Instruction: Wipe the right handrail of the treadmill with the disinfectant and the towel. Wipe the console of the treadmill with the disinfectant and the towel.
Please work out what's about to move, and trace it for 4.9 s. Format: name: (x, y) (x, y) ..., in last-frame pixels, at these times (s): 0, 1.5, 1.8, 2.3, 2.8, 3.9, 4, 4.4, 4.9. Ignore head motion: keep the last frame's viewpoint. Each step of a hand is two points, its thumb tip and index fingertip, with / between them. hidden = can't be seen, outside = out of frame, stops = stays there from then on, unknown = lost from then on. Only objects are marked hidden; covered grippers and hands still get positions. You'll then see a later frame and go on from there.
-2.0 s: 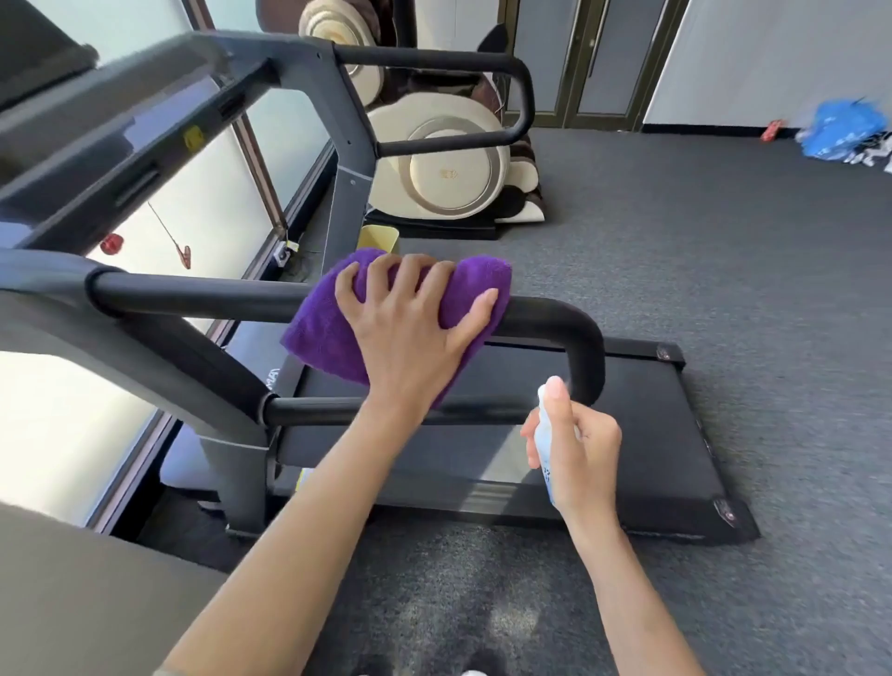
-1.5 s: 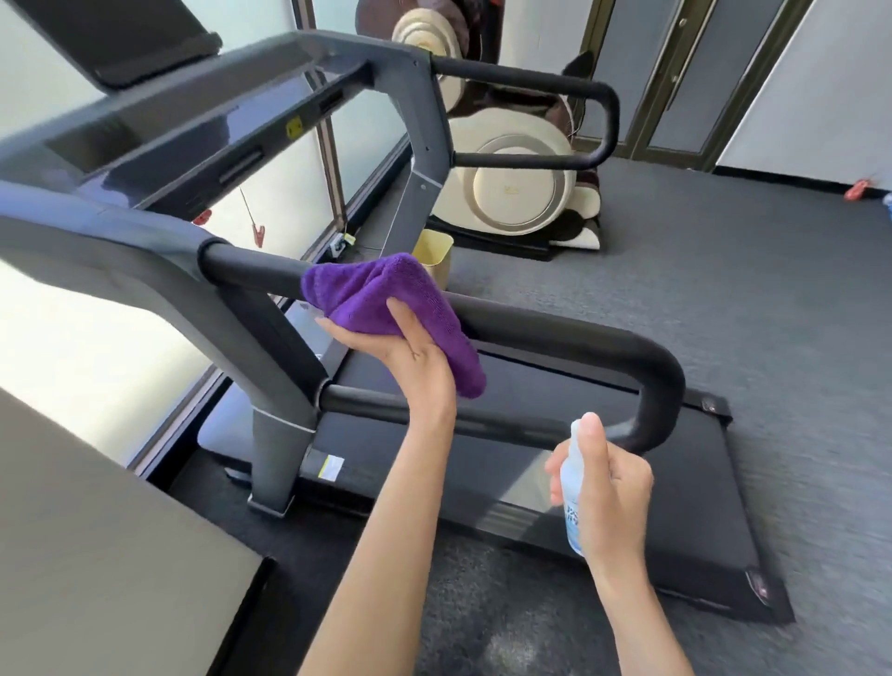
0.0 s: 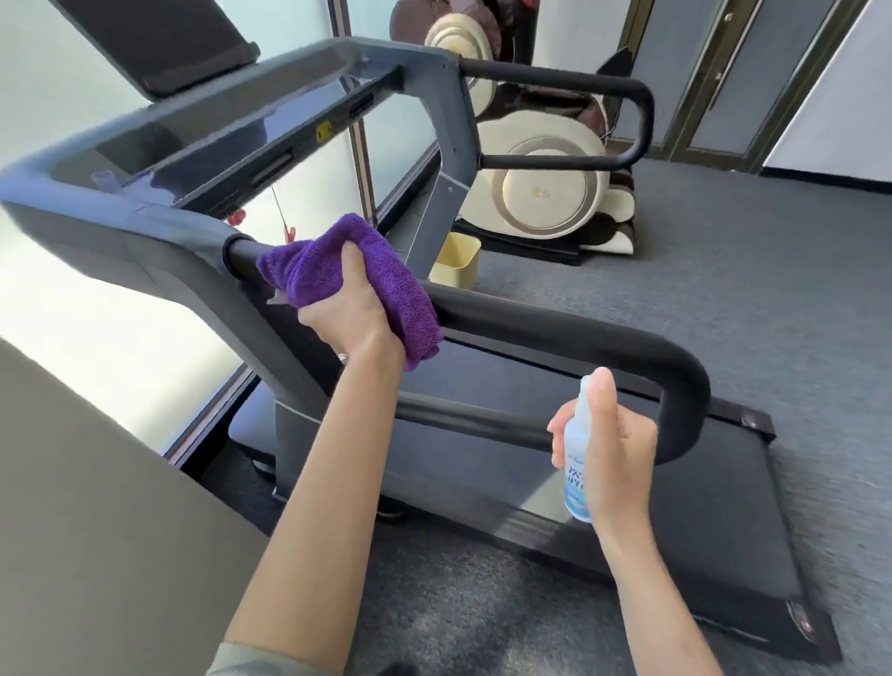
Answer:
purple towel: (355, 283) (724, 403) (660, 370) (602, 356) (514, 314) (336, 275) (317, 270) (313, 246) (274, 205)
small white and blue disinfectant spray bottle: (578, 449) (879, 366) (781, 341) (682, 314) (620, 181) (314, 155) (281, 147) (227, 122) (163, 92)
small clear plastic bottle cap: (106, 181) (106, 181) (106, 181) (106, 181) (106, 181) (106, 181) (106, 181) (106, 181) (131, 190)
left hand: (354, 239)/(326, 283) (755, 370)/(675, 410) (678, 300)/(603, 358) (613, 278)/(531, 354) (496, 255)/(466, 330) (288, 221)/(272, 277) (270, 217)/(238, 273) (269, 213)/(235, 257) (236, 170)/(205, 220)
right hand: (598, 379)/(557, 447) (876, 298)/(839, 377) (777, 278)/(744, 354) (674, 252)/(649, 333) (587, 133)/(615, 201) (255, 124)/(323, 174) (221, 114)/(293, 166) (137, 63)/(202, 113) (89, 85)/(160, 105)

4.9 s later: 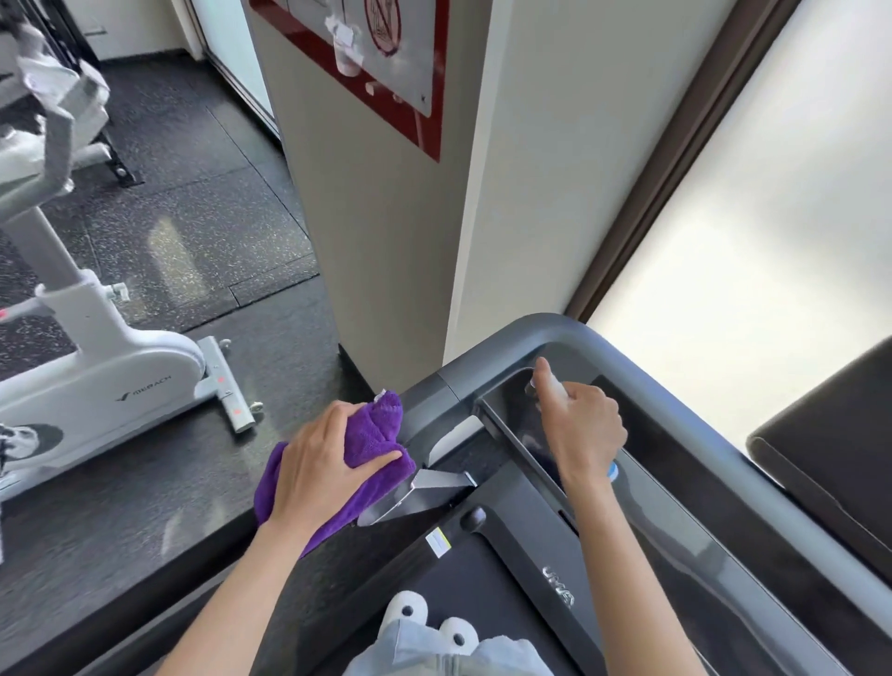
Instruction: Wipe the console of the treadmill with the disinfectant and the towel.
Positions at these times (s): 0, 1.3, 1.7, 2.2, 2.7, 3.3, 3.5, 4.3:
purple towel: (339, 467) (404, 420) (452, 384) (416, 415) (453, 392) (531, 343) (519, 390) (474, 387)
small white and blue disinfectant spray bottle: (578, 425) (547, 406) (572, 421) (590, 435) (587, 432) (622, 443) (623, 441) (634, 470)
small clear plastic bottle cap: (532, 390) hidden (557, 394) (572, 412) (570, 407) (606, 414) (608, 415) (616, 446)
left hand: (402, 452)/(362, 414) (461, 413)/(415, 369) (517, 374)/(464, 352) (477, 415)/(431, 366) (511, 382)/(470, 337) (585, 342)/(559, 314) (575, 407)/(552, 368) (524, 392)/(508, 353)
right hand: (543, 361)/(565, 419) (546, 324)/(532, 372) (576, 342)/(548, 385) (596, 360)/(563, 401) (593, 355)/(561, 399) (635, 362)/(596, 404) (638, 364)/(597, 406) (648, 396)/(612, 440)

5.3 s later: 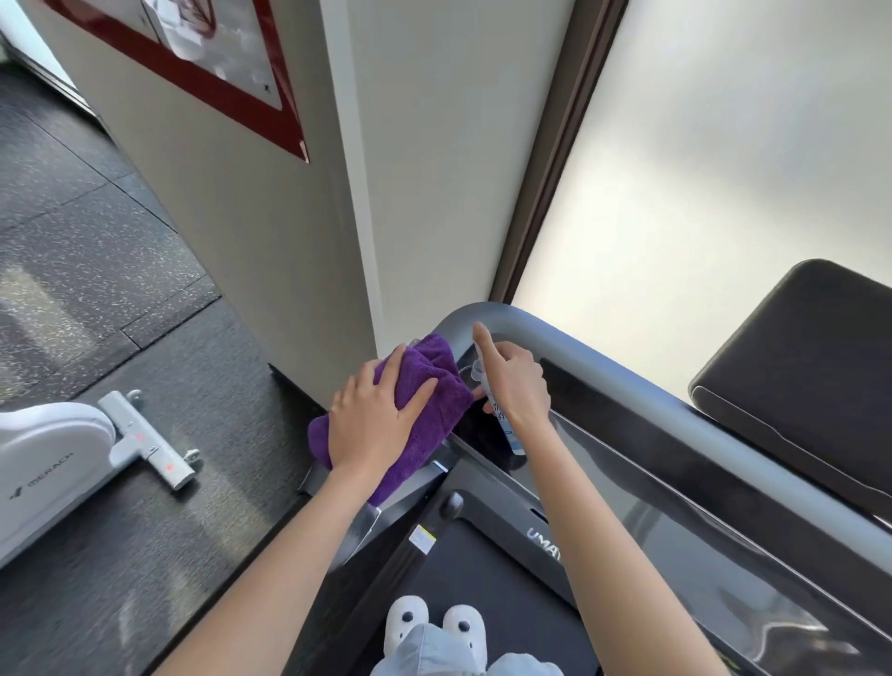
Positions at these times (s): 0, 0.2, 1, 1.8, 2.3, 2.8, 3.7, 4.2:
purple towel: (394, 415) (395, 417) (398, 424) (578, 492) (662, 544) (734, 596) (770, 627) (603, 458)
small white and blue disinfectant spray bottle: (502, 407) (529, 429) (686, 571) outside hidden hidden hidden hidden
left hand: (432, 379)/(399, 349) (434, 383)/(400, 349) (446, 407)/(414, 379) (637, 490)/(600, 444) (737, 552)/(689, 499) (817, 610)/(758, 544) (864, 653)/(812, 575) (637, 503)/(651, 436)
right hand: (480, 319)/(478, 361) (519, 340)/(505, 400) (670, 470)/(666, 547) (855, 583)/(825, 660) outside outside outside outside/(788, 608)

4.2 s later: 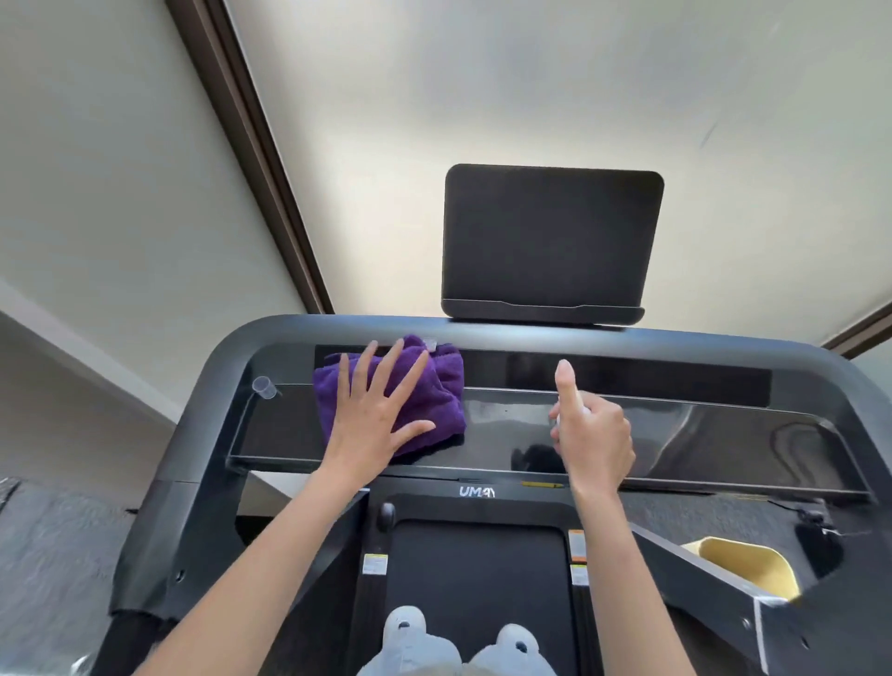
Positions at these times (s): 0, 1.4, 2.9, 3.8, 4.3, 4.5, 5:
purple towel: (390, 397) (427, 403) (401, 410) (537, 399) (456, 412) (528, 388) (446, 400)
small white and blue disinfectant spray bottle: hidden (551, 395) (581, 399) (684, 428) (675, 427) (697, 430) (695, 439)
left hand: (430, 415)/(419, 358) (462, 394)/(416, 361) (445, 405)/(406, 365) (585, 396)/(537, 354) (498, 399)/(439, 369) (577, 378)/(515, 338) (490, 388)/(424, 358)
right hand: (572, 367)/(552, 421) (540, 348)/(542, 402) (563, 363)/(568, 412) (686, 381)/(661, 439) (681, 381)/(655, 439) (702, 381)/(671, 440) (705, 394)/(671, 450)

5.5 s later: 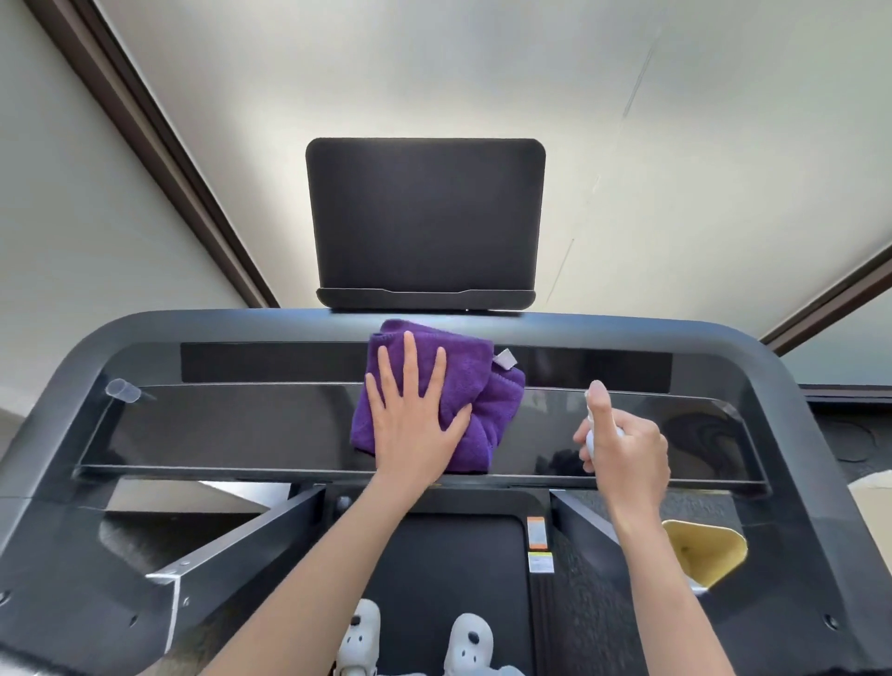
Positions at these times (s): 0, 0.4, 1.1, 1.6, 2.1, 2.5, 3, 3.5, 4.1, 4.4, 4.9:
purple towel: (435, 396) (507, 389) (581, 385) (573, 397) (619, 401) (659, 407) (603, 413) (645, 408) (419, 409) (313, 413) (205, 412)
small white and blue disinfectant spray bottle: (594, 439) (649, 446) (703, 468) (722, 480) (740, 485) (767, 515) (756, 496) (739, 494) (504, 422) (422, 423) (315, 420)
left hand: (465, 403)/(434, 351) (556, 392)/(514, 339) (627, 401)/(608, 339) (615, 427)/(628, 385) (657, 433)/(669, 400) (711, 444)/(718, 400) (647, 447)/(659, 407) (700, 446)/(700, 404) (452, 435)/(463, 388) (338, 443)/(361, 389) (224, 444)/(258, 391)
right hand: (602, 387)/(577, 446) (665, 394)/(626, 448) (732, 419)/(677, 470) (754, 433)/(691, 483) (779, 434)/(712, 483) (815, 467)/(737, 507) (798, 448)/(724, 487) (781, 444)/(713, 492) (514, 364)/(493, 427) (422, 369)/(418, 432) (308, 365)/(320, 428)

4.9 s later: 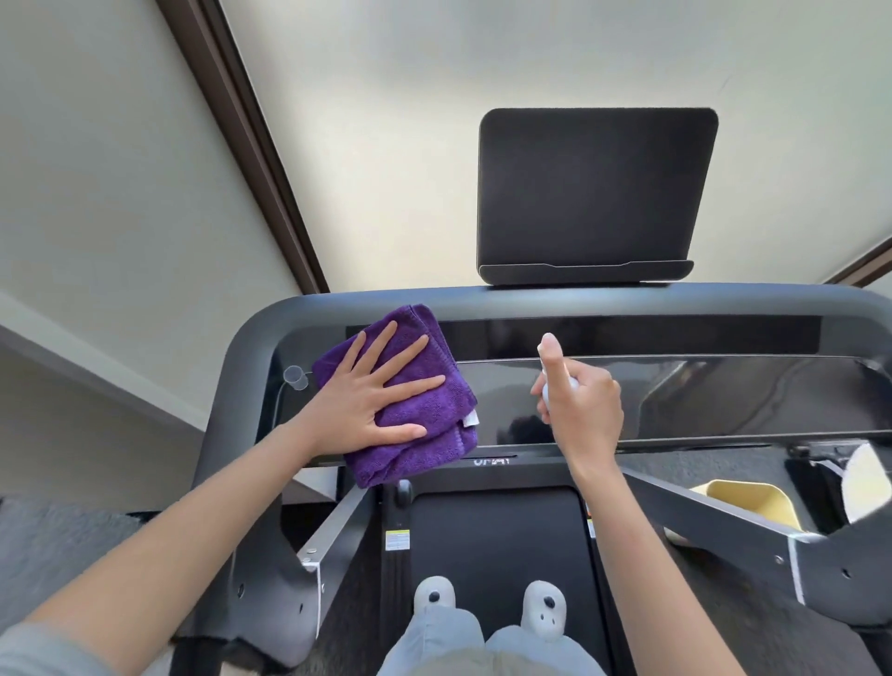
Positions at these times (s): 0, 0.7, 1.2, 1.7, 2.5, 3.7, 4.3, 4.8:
purple towel: (397, 394) (535, 373) (692, 365) (824, 358) (797, 370) (448, 380) (506, 376) (505, 376)
small white and blue disinfectant spray bottle: (549, 393) (703, 398) (869, 405) outside outside (598, 391) hidden hidden
left hand: (424, 425)/(443, 371) (570, 408)/(590, 365) (733, 402)/(750, 362) outside/(870, 329) (855, 397)/(842, 356) (484, 393)/(477, 343) (560, 386)/(543, 334) (556, 389)/(532, 333)
right hand: (554, 339)/(537, 402) (723, 347)/(678, 407) outside/(837, 409) outside outside (609, 337)/(580, 400) (746, 168)/(701, 248) (765, 172)/(707, 248)

